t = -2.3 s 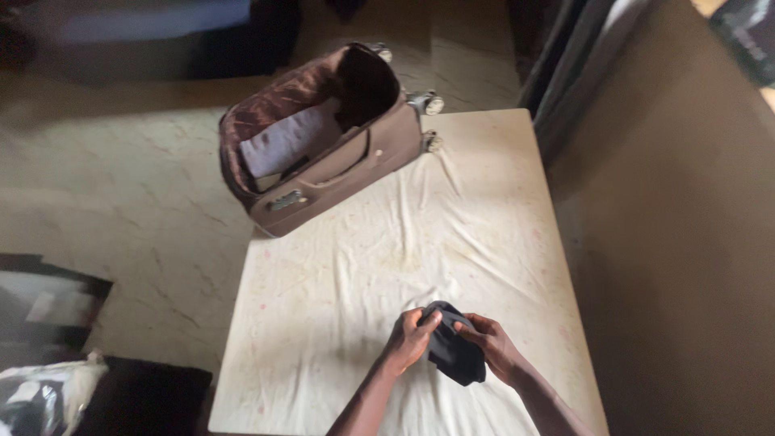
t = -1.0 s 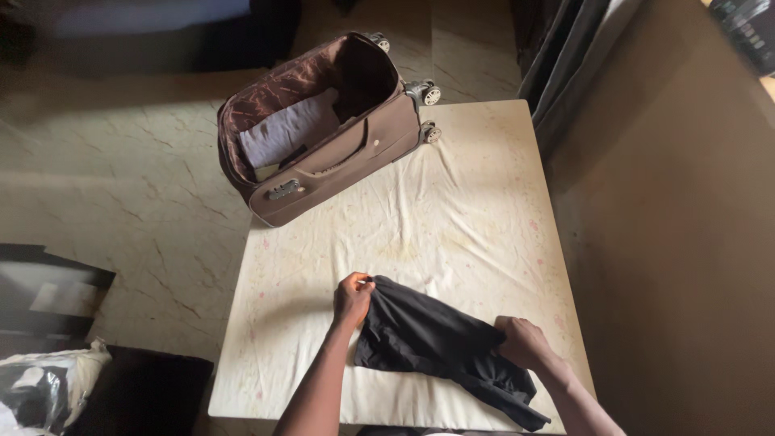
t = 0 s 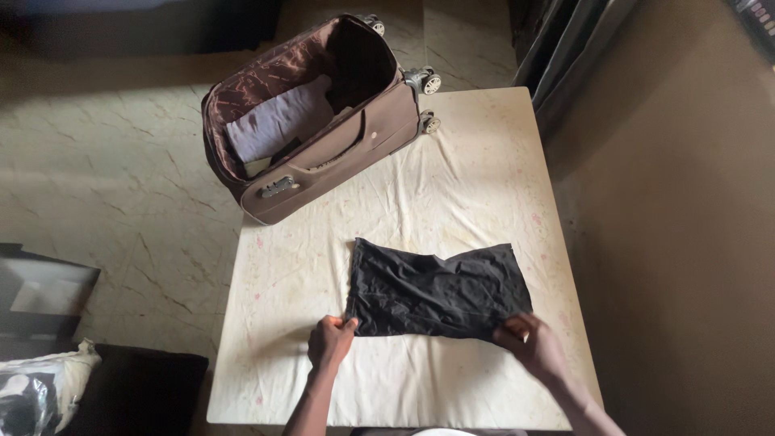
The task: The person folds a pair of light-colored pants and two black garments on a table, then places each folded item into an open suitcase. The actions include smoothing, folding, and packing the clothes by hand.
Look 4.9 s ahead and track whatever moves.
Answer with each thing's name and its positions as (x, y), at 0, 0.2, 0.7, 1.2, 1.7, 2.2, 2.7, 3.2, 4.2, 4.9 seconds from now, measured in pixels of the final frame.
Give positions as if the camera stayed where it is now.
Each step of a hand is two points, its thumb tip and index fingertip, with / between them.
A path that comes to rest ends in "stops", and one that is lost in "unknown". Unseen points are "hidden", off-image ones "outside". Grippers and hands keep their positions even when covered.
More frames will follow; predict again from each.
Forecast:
black garment: (438, 293) (439, 293) (436, 310) (432, 314) (431, 314) (434, 252) (429, 205) (440, 298) (439, 311) (439, 302)
left hand: (355, 320)/(342, 326) (352, 321)/(345, 325) (344, 350)/(340, 356) (410, 356)/(420, 373) (418, 338)/(423, 345) (367, 241)/(369, 229) (387, 243)/(380, 224) (399, 344)/(395, 325) (392, 316)/(390, 309) (424, 324)/(426, 289)
right hand: (505, 337)/(508, 326) (509, 354)/(505, 340) (531, 374)/(520, 367) (450, 279)/(446, 275) (433, 269)/(435, 268) (477, 206)/(475, 205) (506, 235)/(501, 234) (490, 335)/(497, 352) (494, 305)/(496, 318) (458, 300)/(454, 281)

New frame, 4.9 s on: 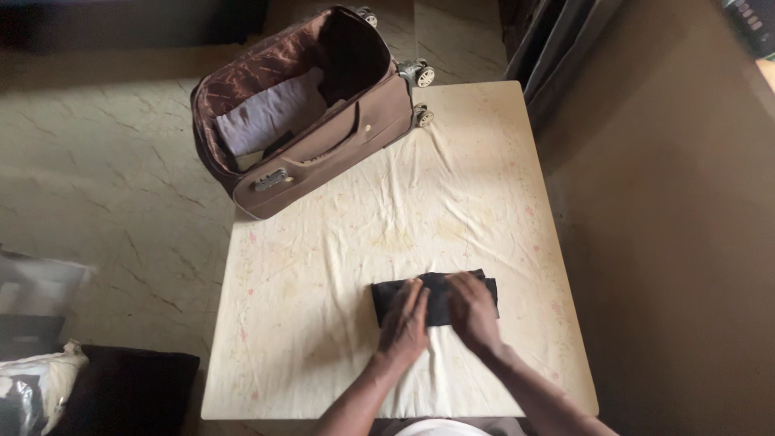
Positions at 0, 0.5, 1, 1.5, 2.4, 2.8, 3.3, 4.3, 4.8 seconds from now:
black garment: (436, 299) (429, 302) (433, 304) (434, 303) (452, 297) (454, 296) (456, 297) (468, 296) (471, 299)
left hand: (421, 321)/(423, 287) (418, 331)/(400, 294) (366, 325)/(353, 320) (391, 316)/(378, 322) (430, 334)/(428, 316) (437, 321)/(408, 304) (421, 326)/(418, 311) (443, 334)/(437, 304) (442, 334)/(438, 316)
right hand: (454, 297)/(451, 278) (436, 320)/(451, 282) (484, 314)/(504, 289) (433, 345)/(431, 325) (453, 316)/(452, 299) (449, 315)/(444, 306) (440, 321)/(431, 308) (438, 300)/(447, 294) (486, 297)/(498, 286)

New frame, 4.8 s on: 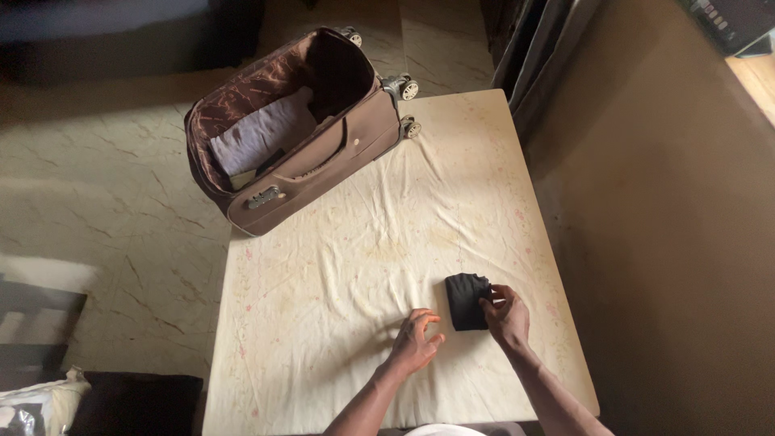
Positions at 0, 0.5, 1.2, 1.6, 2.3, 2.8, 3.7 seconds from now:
black garment: (467, 302) (467, 302) (421, 313) (352, 278) (230, 120) (278, 172) (276, 165)
left hand: (441, 338)/(436, 320) (444, 334)/(436, 314) (416, 316)/(421, 317) (353, 279)/(359, 275) (226, 120)/(222, 109) (262, 188)/(264, 189) (266, 178)/(271, 175)
right hand: (482, 299)/(494, 288) (468, 308)/(482, 296) (424, 323)/(425, 305) (368, 304)/(375, 274) (373, 313)/(380, 283) stops

